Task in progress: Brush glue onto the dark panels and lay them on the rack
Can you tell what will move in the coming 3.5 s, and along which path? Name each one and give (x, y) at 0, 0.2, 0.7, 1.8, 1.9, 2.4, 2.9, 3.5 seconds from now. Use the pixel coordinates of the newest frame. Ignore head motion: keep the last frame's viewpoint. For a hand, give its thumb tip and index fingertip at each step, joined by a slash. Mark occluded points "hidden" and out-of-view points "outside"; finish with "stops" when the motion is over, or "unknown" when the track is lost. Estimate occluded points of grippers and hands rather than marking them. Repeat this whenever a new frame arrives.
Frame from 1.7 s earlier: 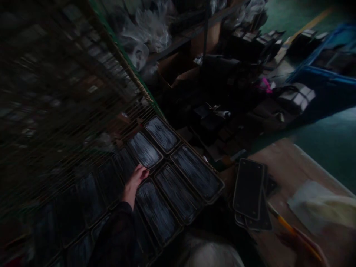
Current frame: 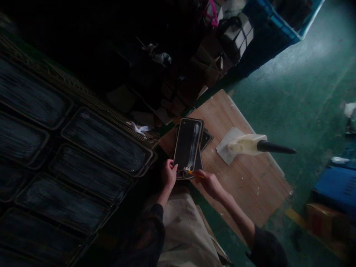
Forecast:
yellow-handled glue brush: (192, 173) (195, 152) (191, 142) (187, 135) (185, 147) (187, 132) (185, 170) (189, 142)
right hand: (197, 176)/(192, 174) (200, 154)/(196, 152) (196, 152)/(191, 149) (191, 143)/(187, 141) (191, 153)/(186, 152) (191, 139)/(187, 137) (192, 172)/(188, 170) (193, 151)/(190, 147)

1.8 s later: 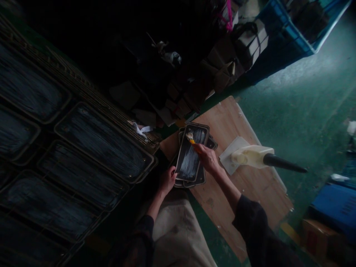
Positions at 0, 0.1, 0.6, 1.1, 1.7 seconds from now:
yellow-handled glue brush: (192, 142) (189, 155) (192, 139) (186, 180) (194, 150)
right hand: (196, 152)/(191, 148) (195, 163)/(190, 160) (196, 147)/(192, 144) (194, 183)/(190, 181) (198, 160)/(194, 156)

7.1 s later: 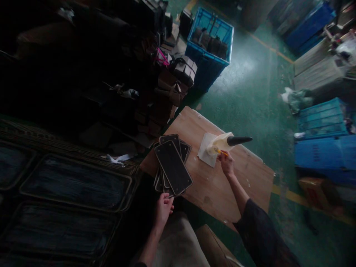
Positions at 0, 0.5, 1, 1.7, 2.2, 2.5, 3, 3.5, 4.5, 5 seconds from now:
yellow-handled glue brush: (222, 152) (219, 154) (224, 154) (217, 166) (182, 154) (175, 148) (179, 171) (174, 162) (166, 153) (165, 172)
left hand: (176, 196)/(171, 196) (176, 187)/(171, 190) (177, 187)/(173, 191) (178, 188)/(176, 192) (171, 190)/(167, 191) (169, 191)/(167, 191) (169, 190)/(166, 192) (169, 190)/(166, 192) (167, 192)/(165, 192) (166, 193)/(165, 192)
right hand: (221, 152)/(220, 151) (218, 154)/(216, 153) (228, 155)/(226, 154) (226, 171)/(223, 170) (187, 161)/(184, 157) (179, 156)/(176, 153) (183, 177)/(179, 175) (180, 169)/(176, 167) (172, 156)/(168, 153) (169, 177)/(166, 176)

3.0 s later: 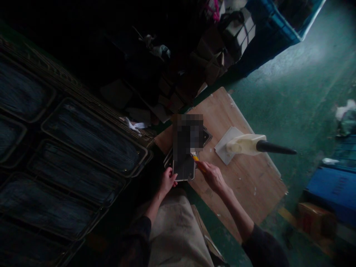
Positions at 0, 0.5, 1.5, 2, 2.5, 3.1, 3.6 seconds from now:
yellow-handled glue brush: (196, 159) (195, 149) (188, 137) (181, 155) (187, 182) (195, 150) (189, 148)
right hand: (199, 168)/(195, 163) (200, 160)/(196, 155) (194, 141)/(191, 137) (185, 163)/(182, 160) (195, 185)/(190, 182) (200, 156)/(197, 152) (192, 158)/(188, 155)

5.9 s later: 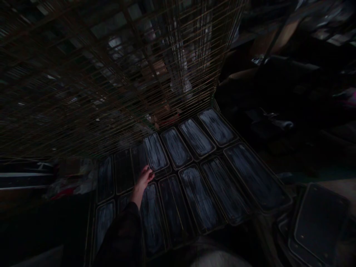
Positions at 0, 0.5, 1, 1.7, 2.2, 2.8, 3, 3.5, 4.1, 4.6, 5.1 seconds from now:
yellow-handled glue brush: hidden outside outside outside outside outside outside outside outside outside (355, 215)

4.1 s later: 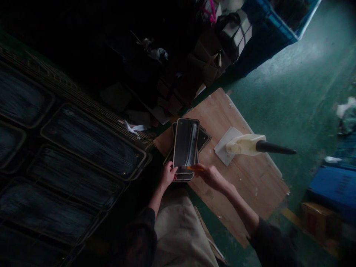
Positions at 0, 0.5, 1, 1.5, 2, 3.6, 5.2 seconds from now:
yellow-handled glue brush: (192, 168) (191, 131) (188, 134) (182, 160) (195, 171) (192, 159) hidden
right hand: (196, 170)/(191, 169) (194, 140)/(191, 137) (194, 143)/(189, 139) (187, 166)/(183, 164) (201, 172)/(198, 171) (193, 167)/(189, 163) unknown

